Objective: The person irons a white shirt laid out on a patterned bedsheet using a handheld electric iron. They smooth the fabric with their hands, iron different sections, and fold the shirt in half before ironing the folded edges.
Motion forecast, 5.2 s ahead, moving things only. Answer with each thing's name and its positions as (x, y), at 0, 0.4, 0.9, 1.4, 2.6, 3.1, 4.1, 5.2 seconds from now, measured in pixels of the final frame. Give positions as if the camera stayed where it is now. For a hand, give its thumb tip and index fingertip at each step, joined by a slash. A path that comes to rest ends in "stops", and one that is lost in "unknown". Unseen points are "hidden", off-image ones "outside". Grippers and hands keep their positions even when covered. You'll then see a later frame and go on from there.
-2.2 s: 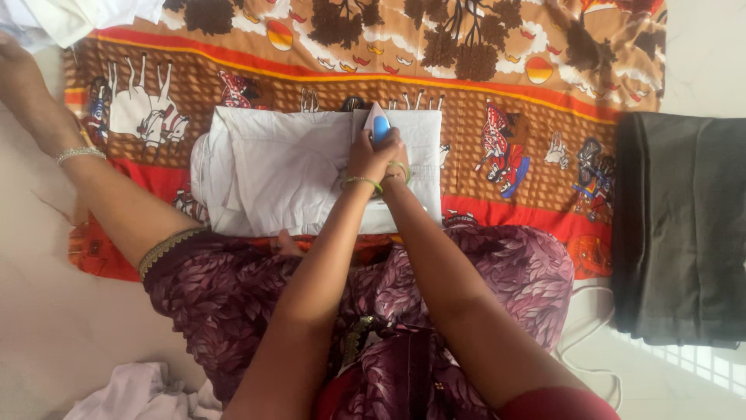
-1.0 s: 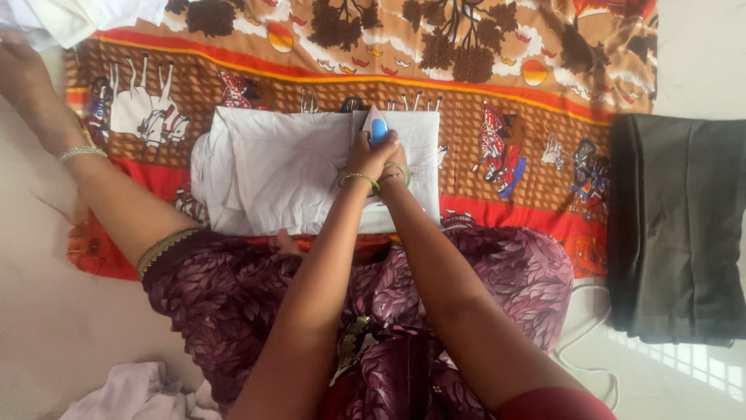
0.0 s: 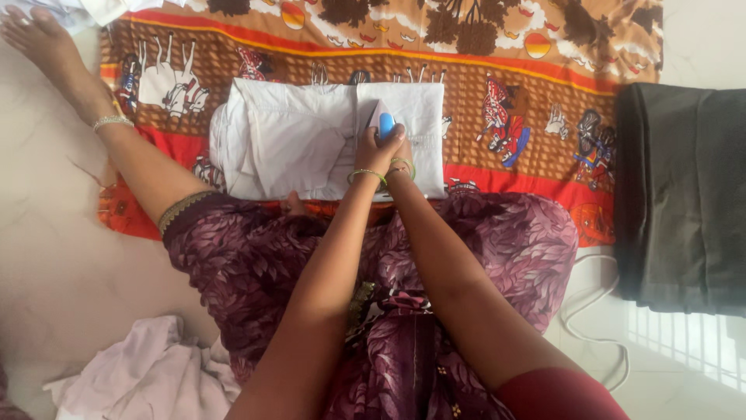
white electric iron with blue handle: (381, 142) (379, 128) (386, 109) (379, 136) (430, 149) (430, 124) (441, 133) (441, 144)
left hand: (401, 136)/(379, 130) (400, 113)/(381, 118) (406, 99)/(387, 100) (360, 196)/(343, 188) (365, 197)/(351, 204) (370, 205)/(354, 203) (366, 201)/(356, 200) (390, 224)/(397, 207)
right hand: (376, 133)/(390, 134) (377, 123)/(389, 123) (383, 104)/(387, 113) (371, 123)/(392, 120) (423, 151)/(446, 138) (428, 118)/(448, 109) (443, 127)/(462, 121) (442, 139)/(461, 133)

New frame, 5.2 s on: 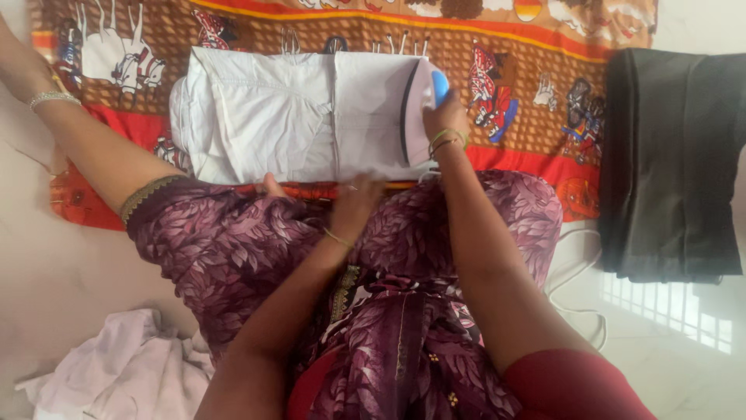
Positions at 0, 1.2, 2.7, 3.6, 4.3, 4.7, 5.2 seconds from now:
white electric iron with blue handle: (424, 111) (421, 126) (377, 141) (366, 114) (367, 123) (369, 76) (377, 87)
left hand: (373, 200)/(379, 182) (383, 221)/(391, 201) (372, 212)/(359, 201) (373, 218)/(354, 199) (369, 203)/(355, 172) (375, 206)/(361, 175) (374, 207)/(359, 181)
right hand: (426, 105)/(446, 98) (418, 127)/(440, 116) (372, 143)/(392, 126) (362, 115)/(382, 101) (363, 122)/(384, 112) (370, 69)/(385, 61) (374, 80)/(393, 67)

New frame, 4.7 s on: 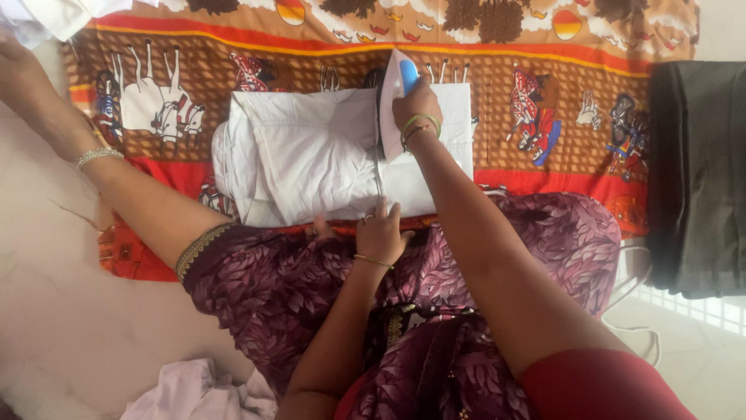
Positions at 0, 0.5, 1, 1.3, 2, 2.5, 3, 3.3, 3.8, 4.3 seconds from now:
white electric iron with blue handle: (400, 103) (408, 113) (484, 70) (525, 103) (464, 131) (466, 96) (488, 147) (481, 123) (477, 115) (480, 144)
left hand: (411, 236)/(395, 205) (410, 236)/(393, 210) (406, 215)/(393, 194) (407, 196)/(409, 181) (419, 194)/(405, 158) (409, 191)/(393, 156) (410, 201)/(396, 166) (412, 202)/(391, 168) (406, 203)/(386, 170) (404, 213)/(381, 176)
right hand: (402, 96)/(416, 86) (406, 106)/(425, 91) (484, 73)/(510, 59) (531, 108)/(554, 94) (464, 124)/(490, 112) (467, 86)/(487, 78) (486, 143)/(510, 129) (481, 115)/(502, 107) (479, 108)/(501, 93) (480, 139)/(503, 127)

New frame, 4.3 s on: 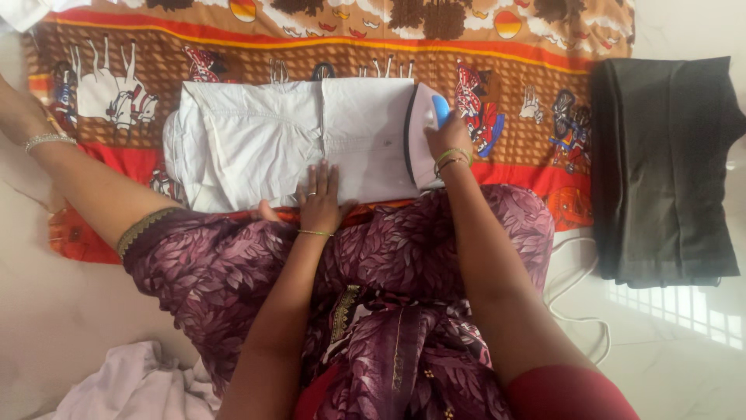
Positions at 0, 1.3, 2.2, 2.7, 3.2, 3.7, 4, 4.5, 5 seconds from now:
white electric iron with blue handle: (428, 133) (430, 141) (572, 87) (594, 104) (592, 104) (592, 97) (595, 101) (598, 93) (604, 91)
left hand: (357, 201)/(334, 165) (350, 208)/(330, 169) (347, 210)/(333, 178) (347, 209)/(334, 178) (347, 208)/(335, 176) (347, 208)/(335, 175) (347, 207)/(335, 176) (343, 213)/(328, 179) (349, 210)/(330, 175)
right hand: (426, 128)/(449, 117) (430, 136)/(455, 124) (562, 105)/(592, 90) (569, 123)/(595, 114) (562, 121)/(582, 115) (556, 127)/(577, 118) (559, 129)/(582, 122) (566, 123)/(591, 122) (569, 123)/(592, 116)

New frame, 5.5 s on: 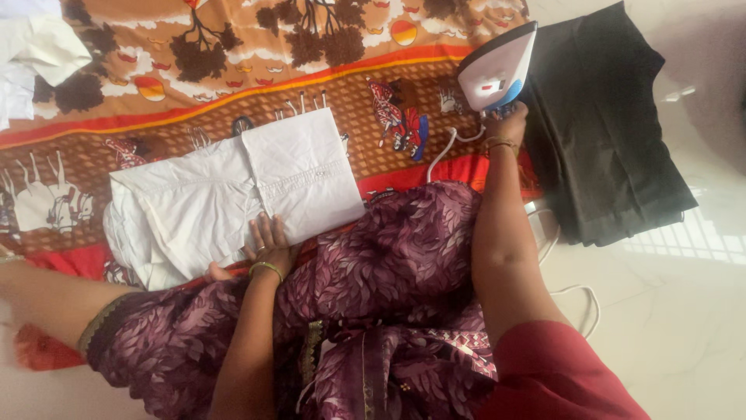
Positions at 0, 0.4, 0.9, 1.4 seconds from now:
left hand: (301, 244)/(275, 216) (297, 244)/(271, 214) (282, 249)/(277, 229) (265, 240)/(254, 232)
right hand: (486, 117)/(519, 107) (412, 135)/(425, 122) (340, 172)/(359, 155) (343, 175)/(360, 167)

